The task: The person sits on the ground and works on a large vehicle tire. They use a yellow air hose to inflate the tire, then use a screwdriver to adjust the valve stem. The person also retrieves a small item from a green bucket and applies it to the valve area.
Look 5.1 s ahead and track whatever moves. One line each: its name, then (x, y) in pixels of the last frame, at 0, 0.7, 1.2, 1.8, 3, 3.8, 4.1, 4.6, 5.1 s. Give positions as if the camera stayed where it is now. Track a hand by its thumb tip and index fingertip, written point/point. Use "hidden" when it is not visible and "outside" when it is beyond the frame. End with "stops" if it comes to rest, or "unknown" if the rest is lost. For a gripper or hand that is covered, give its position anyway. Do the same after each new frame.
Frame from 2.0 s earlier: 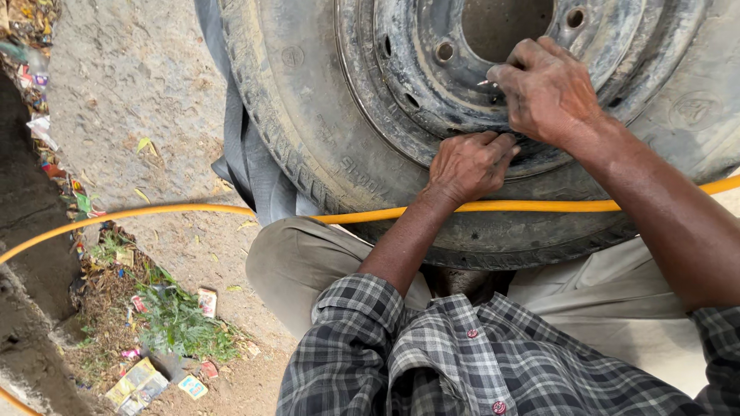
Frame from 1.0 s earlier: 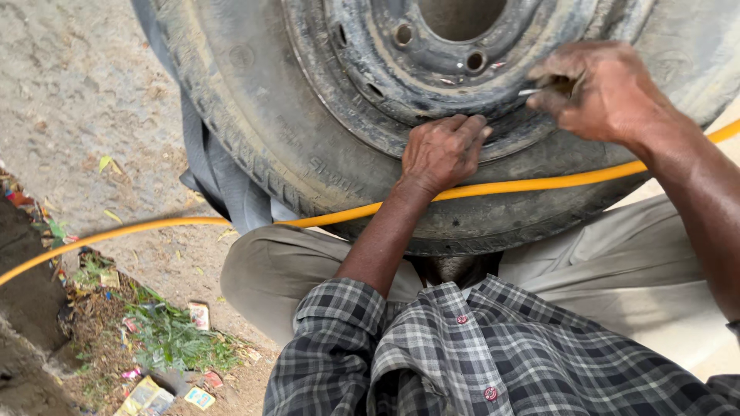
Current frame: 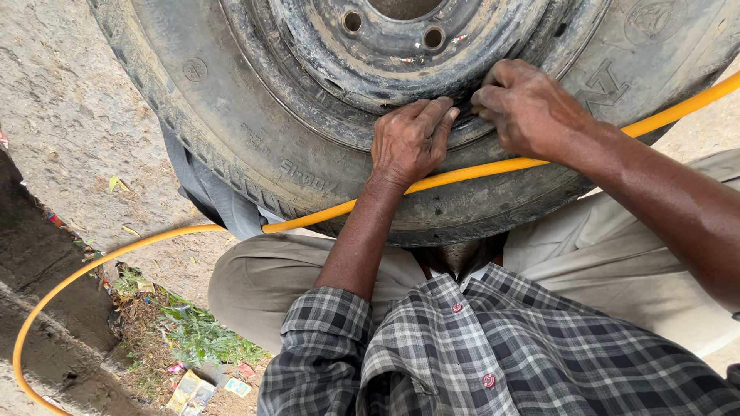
left hand: (453, 111)/(448, 102) (454, 112)/(448, 103) (456, 111)/(451, 100) (458, 116)/(464, 84) (455, 110)/(461, 98) (470, 96)/(451, 111) (459, 111)/(445, 108) (457, 116)/(465, 103) (459, 115)/(453, 110)
right hand: (481, 113)/(474, 100) (487, 116)/(484, 99) (475, 113)/(489, 109) (473, 108)/(482, 96) (477, 110)/(490, 100) (476, 106)/(490, 100) (477, 107)/(492, 105) (479, 107)/(488, 101) (477, 114)/(484, 103)

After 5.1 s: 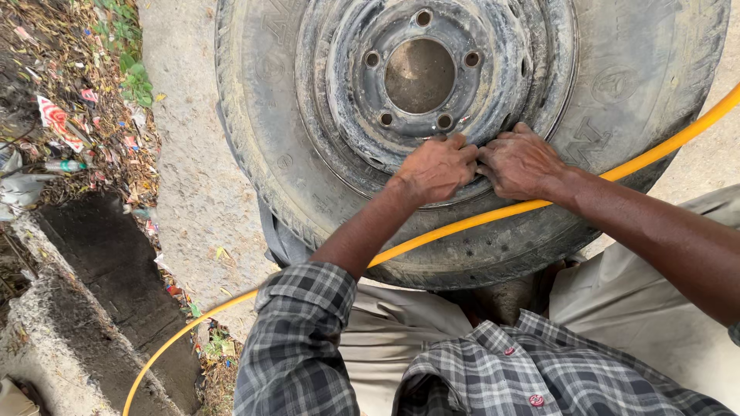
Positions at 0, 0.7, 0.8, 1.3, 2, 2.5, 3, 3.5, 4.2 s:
tiny valve core with red band: (465, 119) (465, 119) (465, 119) (465, 119) (463, 117) (421, 150) hidden hidden hidden
left hand: (465, 176)/(460, 172) (461, 168)/(452, 168) (465, 164)/(451, 166) (399, 113)/(399, 118) (449, 118)/(461, 105) (440, 153)/(437, 150) (453, 180)/(463, 166) (453, 181)/(457, 161) (418, 208)/(420, 181)

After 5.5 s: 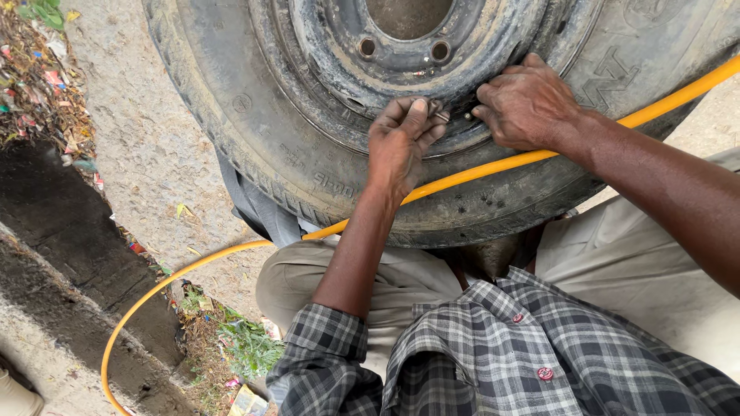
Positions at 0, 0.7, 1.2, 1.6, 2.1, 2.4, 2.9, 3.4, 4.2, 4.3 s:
small metal valve key: (441, 114) (465, 111) (472, 112) hidden hidden hidden hidden hidden hidden hidden
left hand: (419, 103)/(425, 104) (458, 116)/(458, 107) (469, 116)/(464, 106) (470, 116)/(467, 100) (471, 116)/(470, 106) (471, 115)/(474, 103) (477, 119)/(478, 105) (479, 118)/(478, 106) (477, 115)/(472, 101) (470, 113)/(469, 96)

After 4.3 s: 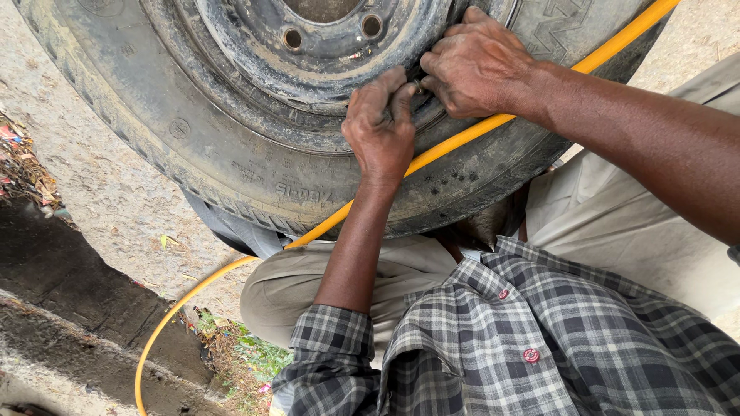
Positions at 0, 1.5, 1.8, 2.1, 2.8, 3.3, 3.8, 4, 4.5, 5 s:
left hand: (409, 87)/(403, 70) (408, 87)/(404, 71) (415, 87)/(394, 92) (417, 79)/(399, 98) (419, 88)/(402, 94) (416, 92)/(399, 96) (301, 48)/(304, 59) (309, 57)/(298, 61) outside unknown

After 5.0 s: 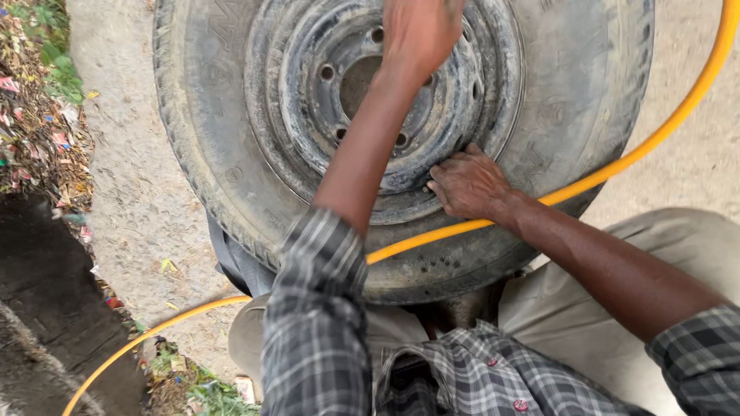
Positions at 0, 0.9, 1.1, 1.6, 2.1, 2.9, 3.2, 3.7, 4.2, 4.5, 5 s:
yellow air hose with metal chuck: (393, 250) (268, 283) (260, 252) (279, 210) (243, 215) (266, 198) (266, 212) (280, 215) (219, 265) (129, 291) (154, 259)

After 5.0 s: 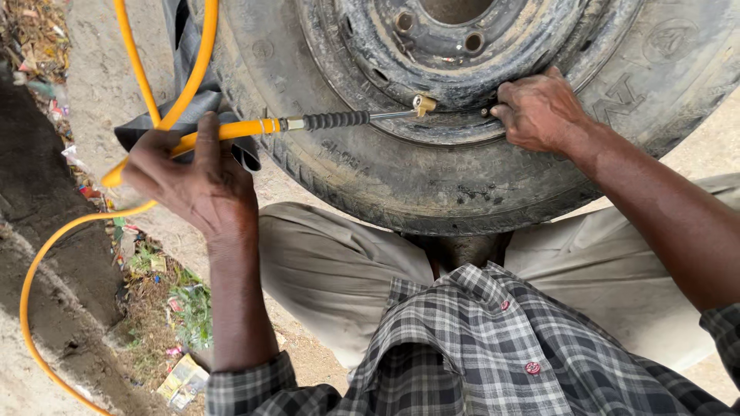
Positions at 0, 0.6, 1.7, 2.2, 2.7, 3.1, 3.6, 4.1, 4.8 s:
yellow air hose with metal chuck: (179, 110) (143, 168) (207, 76) (226, 42) (222, 57) (219, 87) (228, 92) (222, 85) (229, 100)
left hand: (208, 138)/(209, 114) (239, 94)/(274, 79) (401, 43)/(417, 52) (429, 25)/(442, 32) (409, 28)/(423, 44) (413, 49)/(426, 58) (424, 57)/(438, 65) (428, 58)/(438, 40) (432, 58)/(442, 61)

